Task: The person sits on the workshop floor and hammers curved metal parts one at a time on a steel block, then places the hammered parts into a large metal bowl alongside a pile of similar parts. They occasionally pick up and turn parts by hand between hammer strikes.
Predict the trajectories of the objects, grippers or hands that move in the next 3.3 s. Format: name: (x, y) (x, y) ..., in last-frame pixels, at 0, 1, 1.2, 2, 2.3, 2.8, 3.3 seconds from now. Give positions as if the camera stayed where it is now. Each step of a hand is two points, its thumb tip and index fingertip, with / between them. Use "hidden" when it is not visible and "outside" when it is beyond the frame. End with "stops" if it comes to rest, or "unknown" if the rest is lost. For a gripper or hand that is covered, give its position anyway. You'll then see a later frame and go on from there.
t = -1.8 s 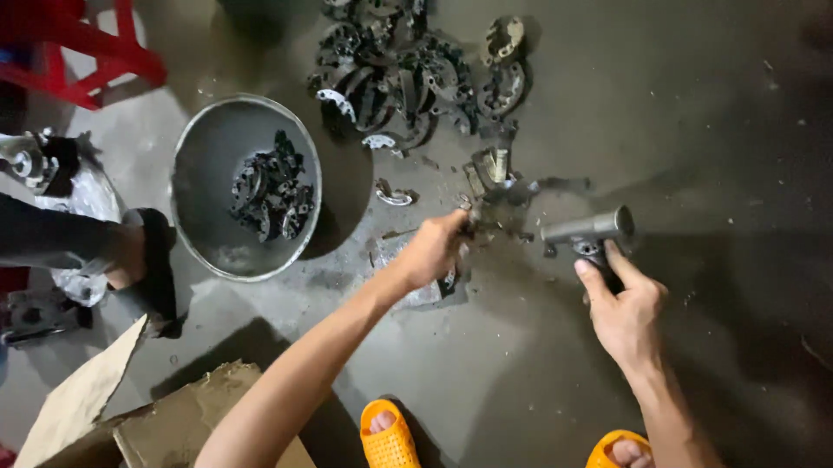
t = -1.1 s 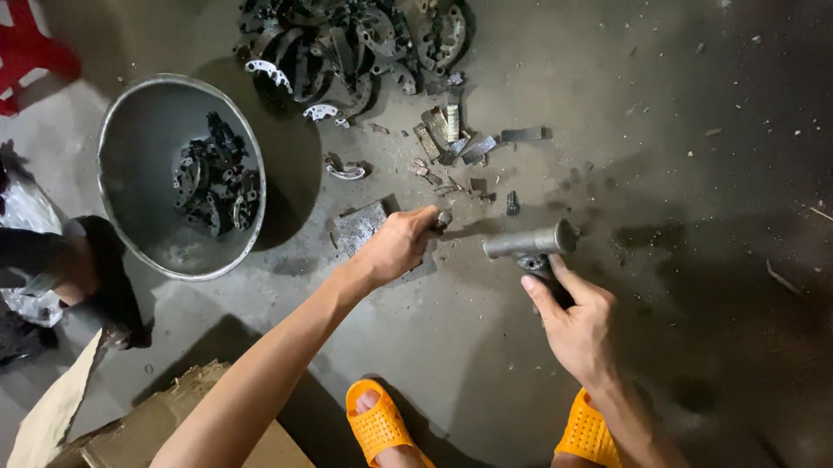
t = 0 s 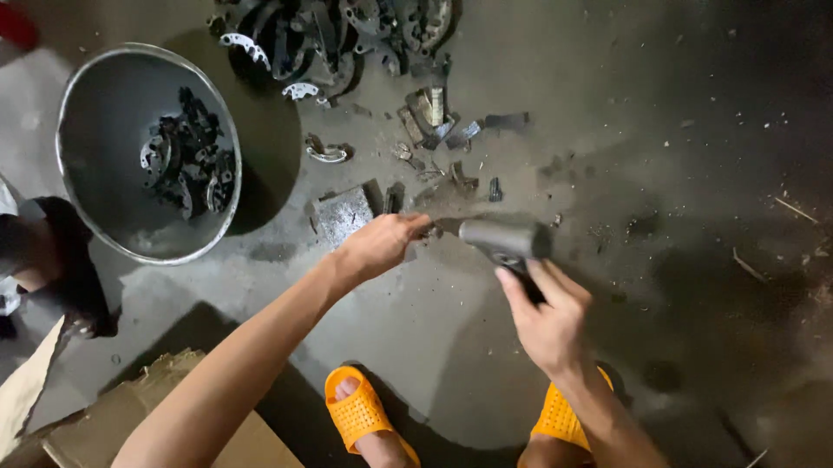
steel hammer: (513, 257) (641, 192) (639, 185) (652, 189) (673, 169) (663, 164) (680, 163)
steel chisel: (428, 229) (459, 229) stops
curved metal clutch shoe: hidden (408, 174) (413, 187) (327, 267) (278, 227) hidden hidden
curved metal clutch shoe: (327, 153) (327, 153) (327, 153) (327, 153) (327, 153) (332, 153) (342, 189)
left hand: (401, 236)/(421, 227) (396, 210)/(395, 207) (412, 203)/(419, 200) (317, 265)/(336, 242) (268, 235)/(285, 224) (331, 180)/(323, 156) (363, 198)/(360, 185)
right hand: (505, 275)/(513, 247) (632, 216)/(654, 199) (628, 205)/(655, 199) (639, 199)/(672, 196) (659, 183)/(697, 181) (652, 179)/(687, 175) (665, 178)/(700, 165)

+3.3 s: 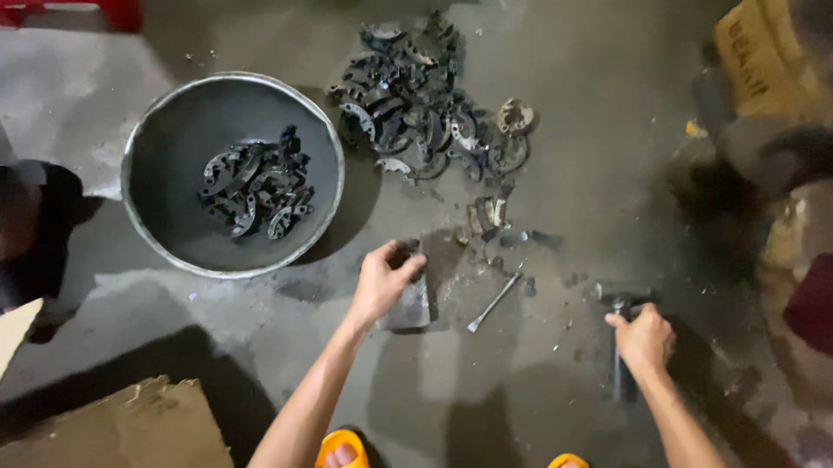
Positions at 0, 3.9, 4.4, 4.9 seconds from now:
steel hammer: (622, 312) hidden hidden (596, 336)
curved metal clutch shoe: hidden (306, 309) (192, 200) (198, 201)
left hand: (425, 264)/(418, 252) (276, 331)/(241, 315) (180, 240)/(164, 237) (174, 249)/(163, 236)

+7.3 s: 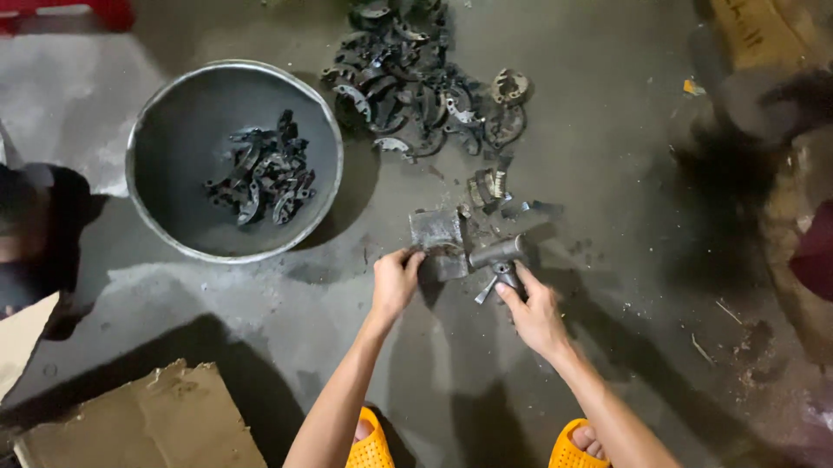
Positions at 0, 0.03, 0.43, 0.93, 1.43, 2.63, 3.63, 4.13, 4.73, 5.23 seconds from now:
steel hammer: (504, 270) (502, 270) (472, 235) (483, 238) (488, 253) (477, 270) (601, 273) stops
square steel block: (439, 243) (439, 243) (439, 243) (439, 243) (439, 243) (439, 243) (439, 243) (439, 243) (435, 269) (448, 278)
curved metal clutch shoe: (440, 250) (439, 250) (442, 257) (448, 263) (448, 262) (434, 254) (392, 267) (460, 298) (445, 256) (441, 262)
left hand: (424, 257)/(419, 266) (425, 258)/(419, 266) (434, 267)/(423, 263) (439, 270)/(428, 272) (440, 275)/(427, 275) (441, 280)/(434, 275) (401, 291)/(395, 285) (461, 313)/(465, 300) (432, 314)/(416, 240) (437, 316)/(426, 246)
right hand: (499, 289)/(508, 267) (498, 288)/(508, 265) (467, 252)/(472, 226) (470, 249)/(476, 242) (478, 272)/(482, 254) (470, 285)/(480, 273) (457, 277)/(463, 263) (465, 293)/(465, 294) (458, 278)/(458, 263) (529, 281)/(524, 273)

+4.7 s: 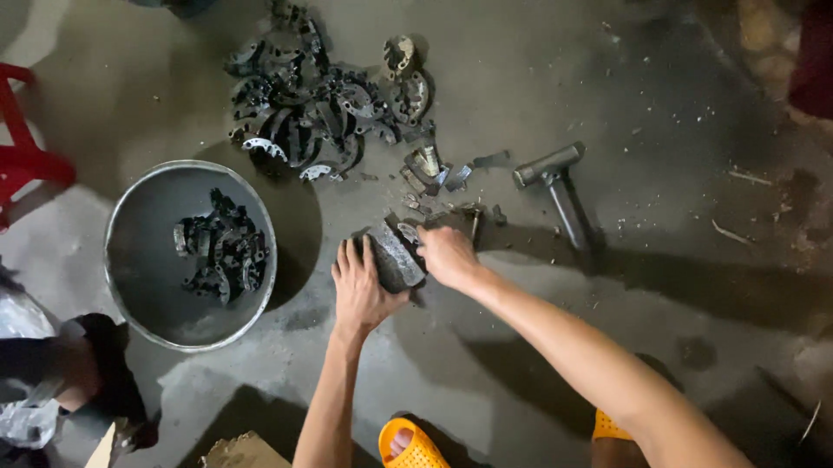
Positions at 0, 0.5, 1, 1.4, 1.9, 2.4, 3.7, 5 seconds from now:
steel hammer: (557, 187) (557, 187) (557, 187) (557, 187) (557, 187) (540, 180) (540, 184) (477, 182)
steel chisel: (475, 227) (475, 227) (471, 262) (470, 210) (402, 191) (412, 192) (416, 186) (414, 212)
left hand: (411, 298)/(364, 238) (403, 302)/(366, 242) (396, 252)/(399, 240) (456, 233)/(462, 225) (403, 211)/(408, 208) (414, 210)/(414, 205) (417, 215)/(416, 210) (409, 238)/(414, 218)
right hand: (420, 253)/(418, 238) (481, 228)/(479, 219) (487, 269)/(487, 264) (472, 218)/(476, 205) (553, 210)/(568, 183) (555, 212)/(562, 206) (542, 215)/(555, 188) (456, 197)/(468, 194)

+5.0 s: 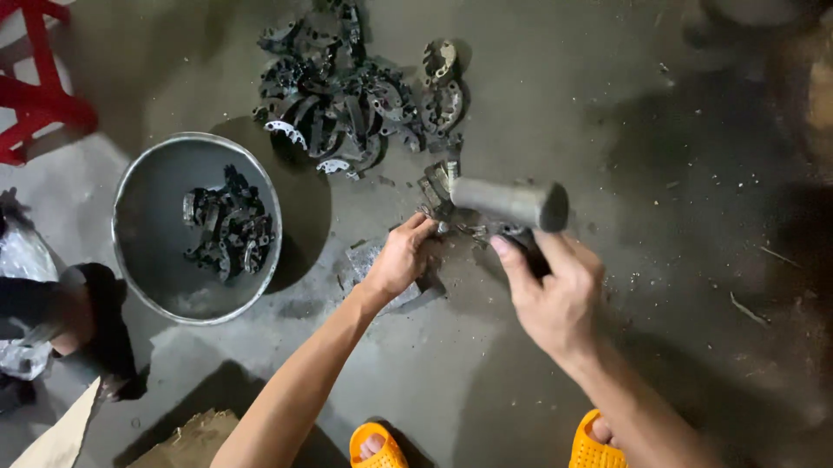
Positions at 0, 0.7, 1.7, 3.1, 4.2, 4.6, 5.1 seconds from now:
steel hammer: (514, 227) (560, 240) (573, 252) (528, 242) (480, 251) (474, 248) (578, 246)
steel chisel: (439, 229) (379, 195) (366, 237) (458, 236) (429, 245) (418, 251) (326, 222)
curved metal clutch shoe: hidden hidden (415, 250) hidden hidden hidden (392, 261)
left hand: (429, 253)/(438, 235) (384, 210)/(384, 204) (369, 254)/(366, 248) (443, 242)/(457, 241) (417, 252)/(432, 249) (415, 255)/(420, 258) (332, 238)/(327, 237)
right hand: (488, 236)/(501, 235) (556, 259)/(563, 230) (426, 268)/(431, 260) (522, 259)/(531, 251) (475, 266)/(482, 247) (470, 262)/(475, 247) (564, 264)/(569, 243)

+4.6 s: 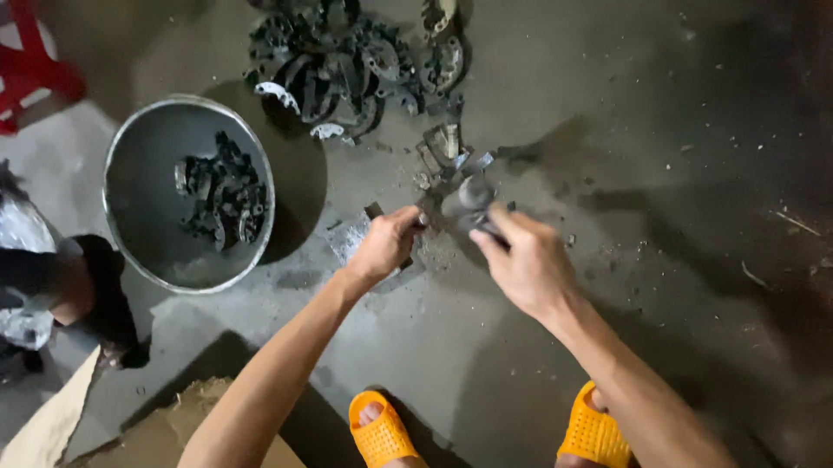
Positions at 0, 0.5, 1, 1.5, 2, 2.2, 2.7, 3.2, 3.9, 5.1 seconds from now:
steel hammer: (478, 214) (594, 208) (575, 212) (594, 213) (571, 228) (546, 227) (471, 186) (548, 188) (615, 191) (626, 221)
steel chisel: (419, 220) (322, 191) (349, 226) (443, 191) (450, 200) (449, 199) (445, 202) (406, 189) (417, 210) (475, 216)
square steel block: (361, 247) (361, 247) (377, 243) (400, 248) stops
curved metal clutch shoe: hidden (394, 230) (409, 225) (435, 239) (435, 239) (435, 239) (435, 239) (435, 239) (442, 254) (450, 263)
left hand: (417, 224)/(422, 226) (329, 208)/(324, 207) (359, 247)/(360, 245) (440, 213)/(445, 206) (443, 217)/(451, 210) (443, 216)/(453, 208) (442, 219)/(452, 204) (425, 205)/(423, 198) (424, 222)/(425, 219) (463, 235)/(471, 230)
right hand: (474, 230)/(479, 214) (578, 229)/(584, 206) (414, 229)/(418, 217) (587, 239)/(610, 202) (551, 240)/(556, 242) (532, 237)/(538, 235) (483, 209)/(473, 176) (525, 200)/(532, 210) (447, 286)/(451, 251) (598, 261)/(618, 251)

